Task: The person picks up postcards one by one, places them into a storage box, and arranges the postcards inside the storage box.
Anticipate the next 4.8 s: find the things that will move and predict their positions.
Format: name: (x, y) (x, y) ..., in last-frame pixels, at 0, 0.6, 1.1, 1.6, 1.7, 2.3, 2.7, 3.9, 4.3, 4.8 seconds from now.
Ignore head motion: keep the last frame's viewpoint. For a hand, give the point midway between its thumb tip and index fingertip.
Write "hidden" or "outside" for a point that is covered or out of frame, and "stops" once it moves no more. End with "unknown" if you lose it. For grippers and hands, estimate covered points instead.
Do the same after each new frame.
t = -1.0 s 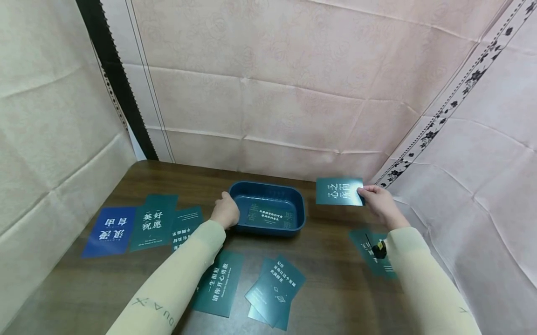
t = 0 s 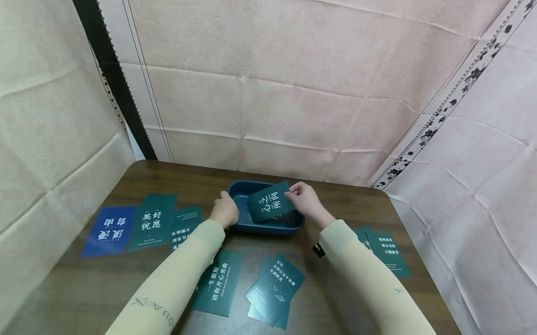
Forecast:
green postcard with four large characters 心之所向: (270, 202) (267, 210) (266, 214) stops
right hand: (286, 193) (281, 200) (277, 209) (277, 211) (277, 211) (276, 216) (278, 203) (371, 227) (383, 240) (386, 244)

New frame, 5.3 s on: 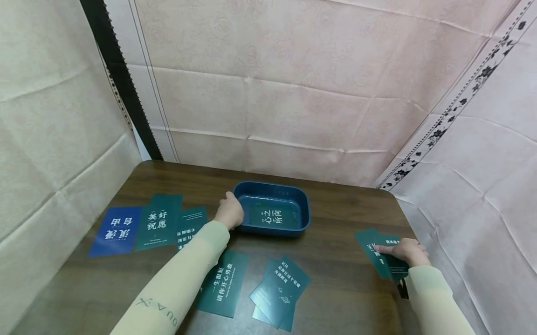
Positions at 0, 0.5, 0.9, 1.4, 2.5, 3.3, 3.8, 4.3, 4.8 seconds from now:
green postcard with three lines of small text: (395, 257) (395, 257) (395, 257) (394, 253) (357, 211) (322, 184) (292, 191) (283, 199) (278, 208)
right hand: (393, 247) (397, 245) (396, 249) (399, 242) (363, 196) (331, 170) (298, 176) (284, 184) (272, 195)

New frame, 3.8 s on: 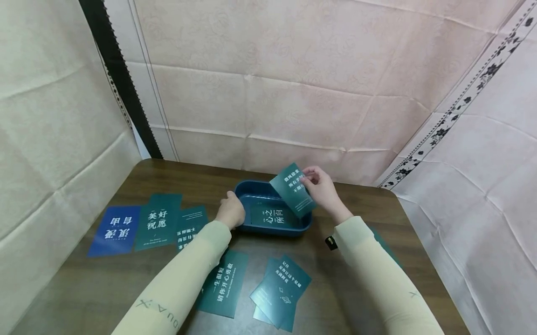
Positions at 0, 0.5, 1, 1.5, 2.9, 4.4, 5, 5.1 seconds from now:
green postcard with three lines of small text: (294, 191) (284, 198) (279, 208) (278, 212) stops
right hand: (300, 175) (285, 184) (273, 194) (271, 200) (270, 207) (307, 192) (352, 217) (356, 221)

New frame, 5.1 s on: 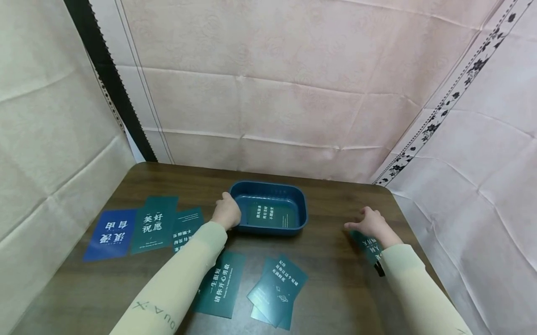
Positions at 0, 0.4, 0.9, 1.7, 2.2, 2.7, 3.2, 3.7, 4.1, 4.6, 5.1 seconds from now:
green postcard reading 你是人间四月天: (371, 248) (373, 250) (374, 249) (374, 250) (373, 249) (372, 248) (366, 244) (364, 239) (361, 232) (357, 228) (356, 223)
right hand: (352, 218) (360, 229) (367, 234) (370, 237) (370, 237) (369, 235) (365, 233) (368, 222) (366, 215) (362, 211) (361, 206)

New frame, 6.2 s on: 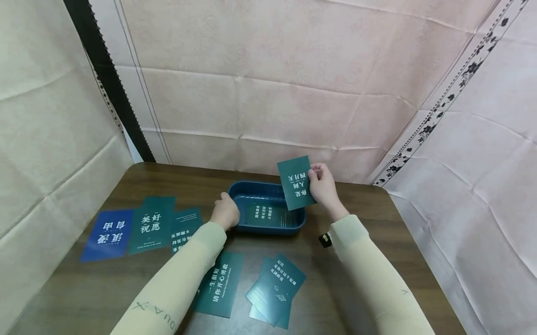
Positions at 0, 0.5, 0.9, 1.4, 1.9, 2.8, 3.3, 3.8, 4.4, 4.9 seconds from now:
green postcard reading 你是人间四月天: (297, 183) (281, 188) (274, 201) (270, 209) (269, 211) (267, 214) stops
right hand: (309, 169) (289, 173) (273, 185) (265, 194) (263, 200) (263, 210) (264, 212) (264, 212) (265, 208) (261, 230)

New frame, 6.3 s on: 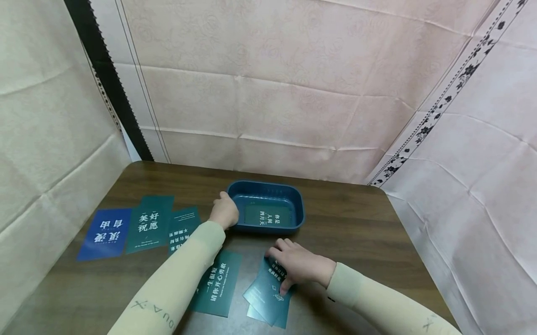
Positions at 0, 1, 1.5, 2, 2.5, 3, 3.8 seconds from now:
green postcard with a planet drawing: (274, 289) (273, 288) (273, 287) (273, 281) (274, 278) (272, 275) (281, 239)
right hand: (270, 275) (267, 276) (267, 275) (272, 270) (272, 263) (273, 252) (287, 219)

